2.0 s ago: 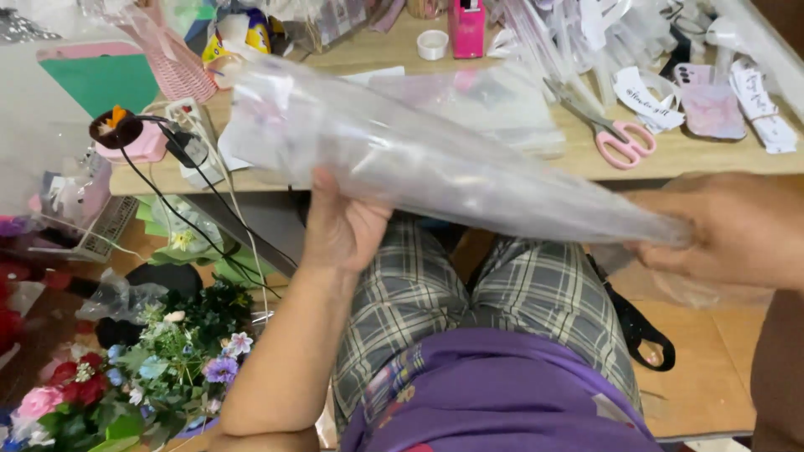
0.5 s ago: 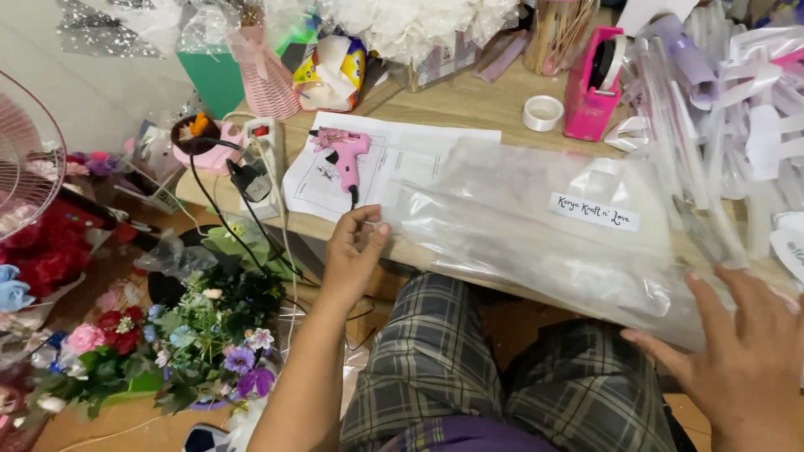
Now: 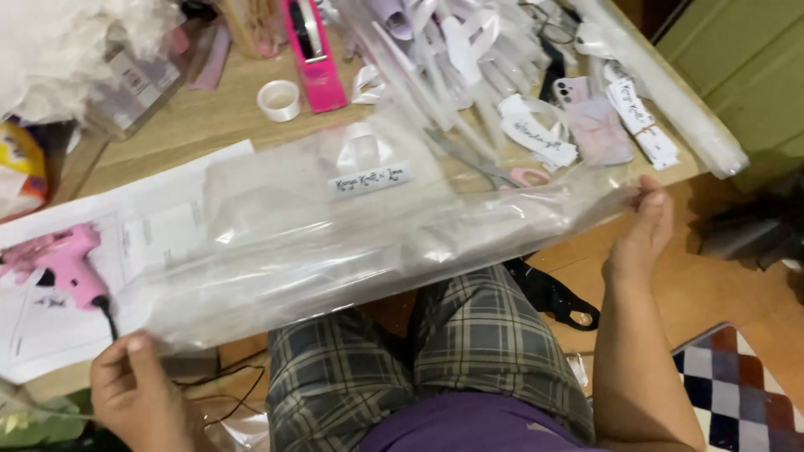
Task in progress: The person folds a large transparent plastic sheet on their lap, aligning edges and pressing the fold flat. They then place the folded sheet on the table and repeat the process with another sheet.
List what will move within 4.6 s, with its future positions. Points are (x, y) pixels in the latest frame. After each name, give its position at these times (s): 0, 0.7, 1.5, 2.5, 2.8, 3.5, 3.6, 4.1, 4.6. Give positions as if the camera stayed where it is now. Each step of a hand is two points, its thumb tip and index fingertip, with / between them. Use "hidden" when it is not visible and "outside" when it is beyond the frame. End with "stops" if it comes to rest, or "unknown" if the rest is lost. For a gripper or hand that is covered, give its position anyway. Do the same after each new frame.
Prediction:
rolled clear plastic sheets with white handle and label: (396, 261) (393, 264) (403, 267) (456, 382) (472, 432) outside (476, 436) (461, 341) (488, 406)
left hand: (134, 339)/(132, 344) (138, 311)/(154, 333) (128, 323)/(106, 332) (331, 387)/(346, 334) (352, 444)/(369, 366) outside/(372, 363) outside/(390, 348) outside/(371, 318) (426, 364)/(393, 296)
right hand: (658, 195)/(642, 182) (609, 165)/(623, 191) (622, 193)/(639, 179) (679, 409)/(737, 330) outside/(757, 433) outside outside (635, 371)/(633, 403) outside/(602, 449)

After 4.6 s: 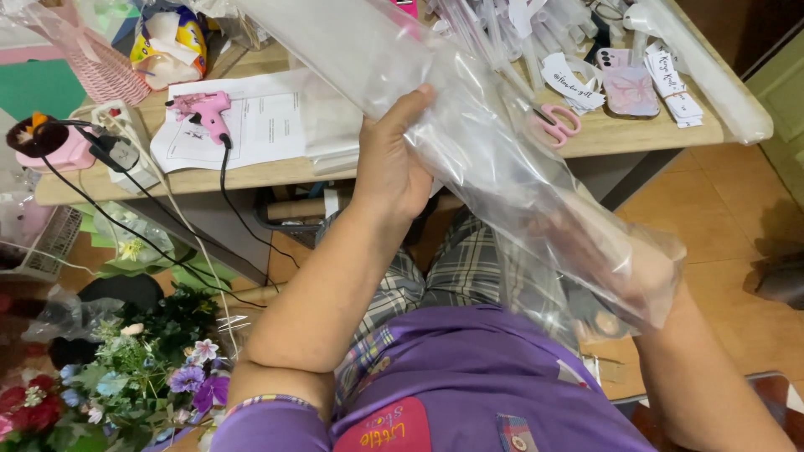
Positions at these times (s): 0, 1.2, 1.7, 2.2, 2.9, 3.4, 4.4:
rolled clear plastic sheets with white handle and label: (465, 138) (484, 138) (473, 187) (460, 174) (441, 173) (489, 199) (409, 186)
left hand: (429, 90)/(419, 67) (392, 76)/(398, 72) (352, 112)/(392, 108) (331, 69)/(331, 54) outside (426, 103)/(380, 93) (418, 181)/(407, 176)
right hand: (682, 254)/(545, 209) (627, 210)/(577, 164) (606, 254)/(572, 245) (591, 305)/(603, 266) (567, 321)/(559, 298) (554, 289)/(562, 269) (483, 277)/(476, 262)

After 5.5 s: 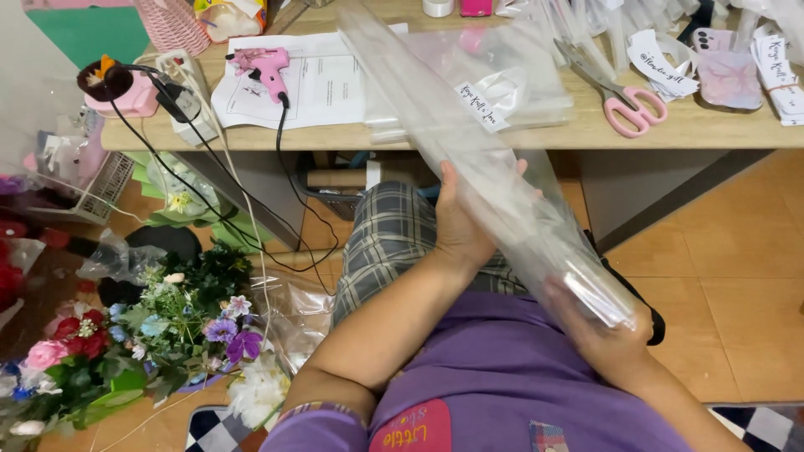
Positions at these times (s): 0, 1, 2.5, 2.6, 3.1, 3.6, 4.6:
rolled clear plastic sheets with white handle and label: (484, 176) (515, 178) (487, 159) (487, 159) (495, 147) (483, 143) (474, 139)
left hand: (442, 162)/(503, 152) (464, 124)/(465, 113) (431, 85)/(457, 53) (432, 88)/(458, 49) (416, 86)/(454, 33) (405, 76)/(447, 7) (428, 75)/(448, 9)
right hand: (548, 300)/(567, 286) (673, 316)/(673, 290) (609, 313)/(623, 329) (604, 314)/(619, 335) (625, 305)/(654, 316) (597, 316)/(600, 340) (595, 306)/(586, 331)

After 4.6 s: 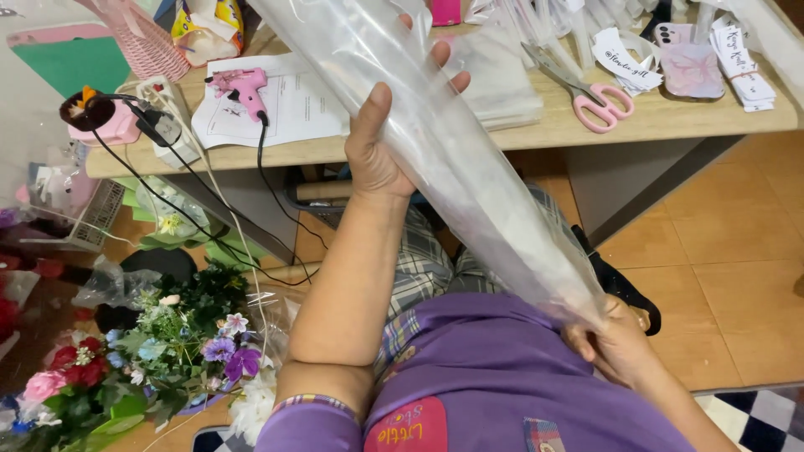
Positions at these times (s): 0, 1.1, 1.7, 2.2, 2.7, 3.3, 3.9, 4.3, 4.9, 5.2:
rolled clear plastic sheets with white handle and label: (440, 144) (340, 70) (446, 245) (429, 243) (420, 237) (436, 239) (462, 198) (523, 112) (492, 156) (490, 148)
left hand: (380, 88)/(398, 24) (341, 141)/(284, 39) (385, 242)/(411, 249) (391, 234)/(413, 258) (370, 225)/(412, 263) (383, 222)/(415, 266) (409, 183)/(430, 199) (475, 63)/(510, 98) (466, 193)/(401, 193) (480, 201)/(468, 185)
right hand: (575, 299)/(569, 324) (653, 251)/(643, 239) (715, 228)/(703, 221) (645, 275)/(617, 245) (660, 232)/(666, 211) (664, 250)/(656, 229) (726, 250)/(727, 239) (719, 252)/(730, 264) (581, 244)/(585, 243) (566, 243)/(577, 238)

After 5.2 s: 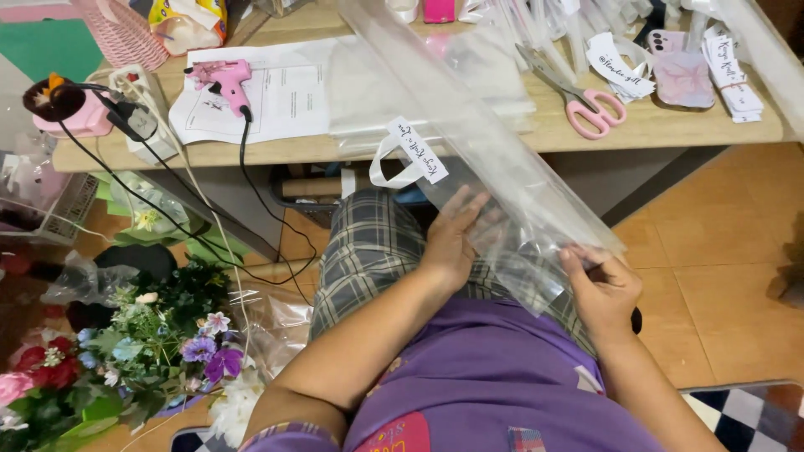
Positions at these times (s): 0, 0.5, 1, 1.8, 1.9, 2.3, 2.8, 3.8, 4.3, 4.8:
rolled clear plastic sheets with white handle and label: (484, 151) (476, 154) (450, 136) (442, 124) (441, 124) (461, 121) (465, 96) (447, 75) stops
left hand: (473, 204)/(460, 187) (460, 200)/(444, 180) (451, 187)/(441, 173) (432, 165)/(453, 166) (434, 166)/(454, 169) (458, 184)/(467, 211) (425, 97)/(463, 28) (336, 57)/(360, 64) (362, 89)/(366, 36) (370, 82)/(374, 32)
right hand: (557, 249)/(568, 245) (581, 246)/(590, 234) (480, 185)/(479, 137) (447, 118)/(426, 97) (460, 114)/(436, 91) (464, 98)/(450, 62) (505, 108)/(482, 49) (555, 34)/outside (549, 68)/(542, 30) (541, 70)/(534, 26)

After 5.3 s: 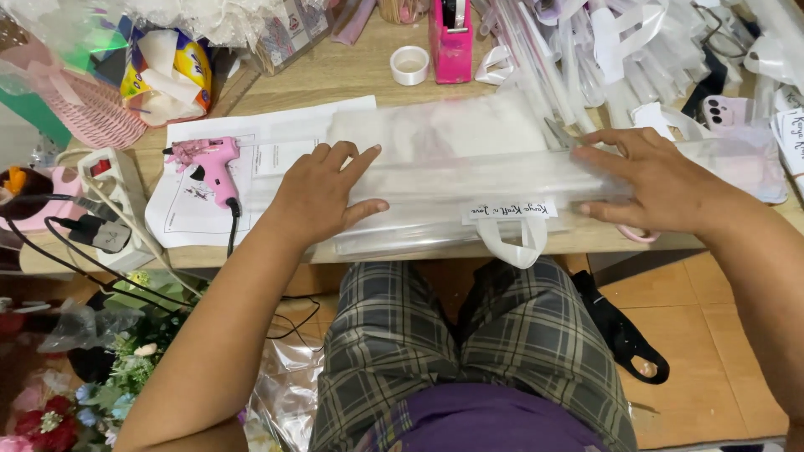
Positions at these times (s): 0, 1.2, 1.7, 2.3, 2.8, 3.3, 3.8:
rolled clear plastic sheets with white handle and label: (496, 186) (469, 186) (477, 195) (472, 191) (487, 196) stops
left hand: (385, 206)/(375, 148) (441, 194)/(455, 128) (513, 240)/(535, 162) (517, 249)/(539, 168) (516, 243)/(547, 172) (510, 249)/(547, 177) (521, 252)/(558, 179)
right hand: (591, 205)/(575, 151) (552, 238)/(541, 172) (758, 286)/(759, 271) (650, 268)/(657, 265) (670, 271)/(675, 261) (647, 271)/(648, 259) (636, 276)/(647, 241)

